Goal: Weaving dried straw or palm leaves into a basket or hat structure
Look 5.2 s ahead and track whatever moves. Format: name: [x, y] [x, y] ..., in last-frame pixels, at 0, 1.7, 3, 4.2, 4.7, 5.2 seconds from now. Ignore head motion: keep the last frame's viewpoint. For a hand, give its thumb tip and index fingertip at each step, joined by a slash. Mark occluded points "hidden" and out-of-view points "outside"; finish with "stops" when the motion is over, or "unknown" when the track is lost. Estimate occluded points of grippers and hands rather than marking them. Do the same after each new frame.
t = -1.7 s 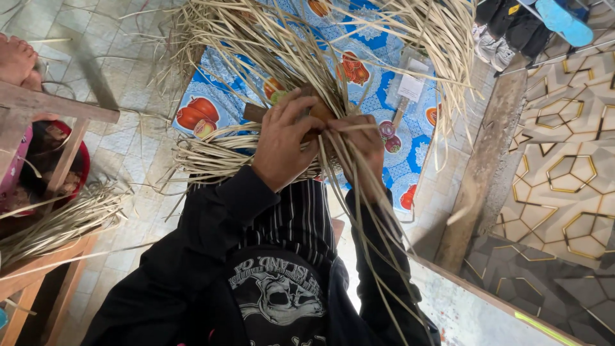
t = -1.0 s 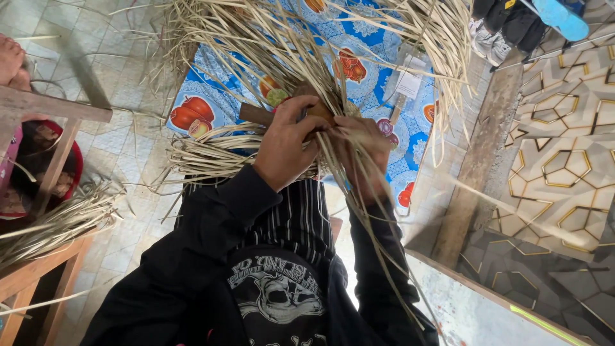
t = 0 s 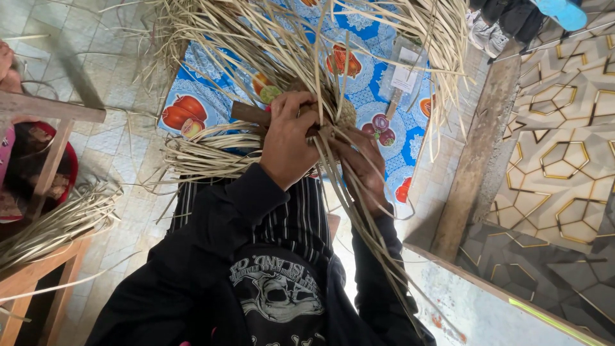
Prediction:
partly woven straw basket with loose strands: [325, 130] [329, 134] [313, 139] [314, 142] [311, 140] [310, 138]
left hand: [326, 124]/[318, 126] [329, 130]/[319, 95] [290, 123]/[284, 126] [283, 140]/[284, 141] [279, 130]/[276, 134] [287, 160]/[302, 132]
right hand: [338, 152]/[330, 140] [362, 171]/[334, 160] [305, 181]/[297, 181] [329, 148]/[323, 131] [299, 155]/[296, 137] [298, 153]/[295, 142]

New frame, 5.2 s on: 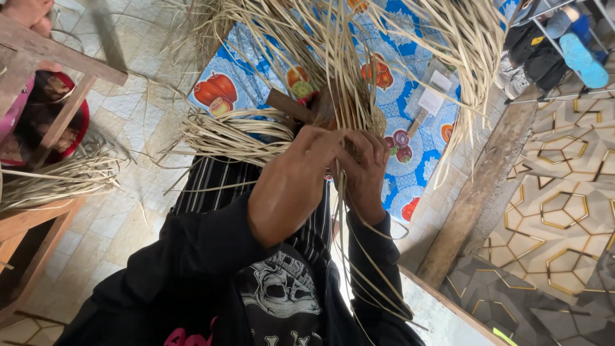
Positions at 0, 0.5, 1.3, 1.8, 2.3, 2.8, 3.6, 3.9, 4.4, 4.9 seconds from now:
left hand: [322, 156]/[342, 132] [319, 130]/[314, 135] [319, 139]/[310, 143] [314, 131]/[314, 136] [313, 131]/[314, 135] [314, 131]/[315, 135] [316, 133]/[315, 144] [319, 133]/[316, 139] [317, 135]/[313, 140] [316, 136]/[314, 144]
right hand: [328, 152]/[328, 141] [348, 161]/[365, 135] [351, 65]/[347, 66] [355, 135]/[362, 123] [367, 123]/[365, 132] [356, 116]/[365, 127] [369, 136]/[391, 111] [372, 134]/[388, 115] [371, 138]/[396, 107] [372, 136]/[397, 106]

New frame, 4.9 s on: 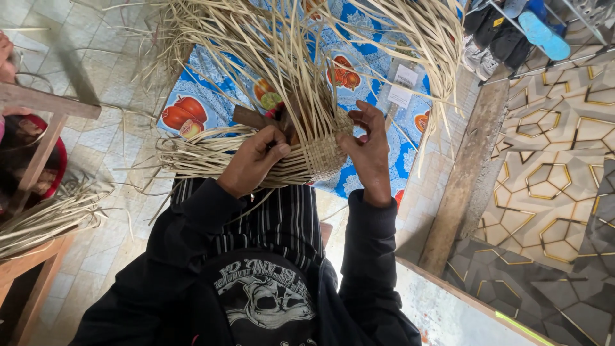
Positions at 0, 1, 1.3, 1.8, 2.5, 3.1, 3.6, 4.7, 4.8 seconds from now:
right hand: [340, 135]/[360, 102] [333, 136]/[358, 102] [332, 137]/[357, 103] [328, 135]/[354, 102] [315, 140]/[350, 103] [309, 144]/[345, 105] [312, 148]/[348, 111] [342, 143]/[347, 120] [345, 142]/[346, 122]

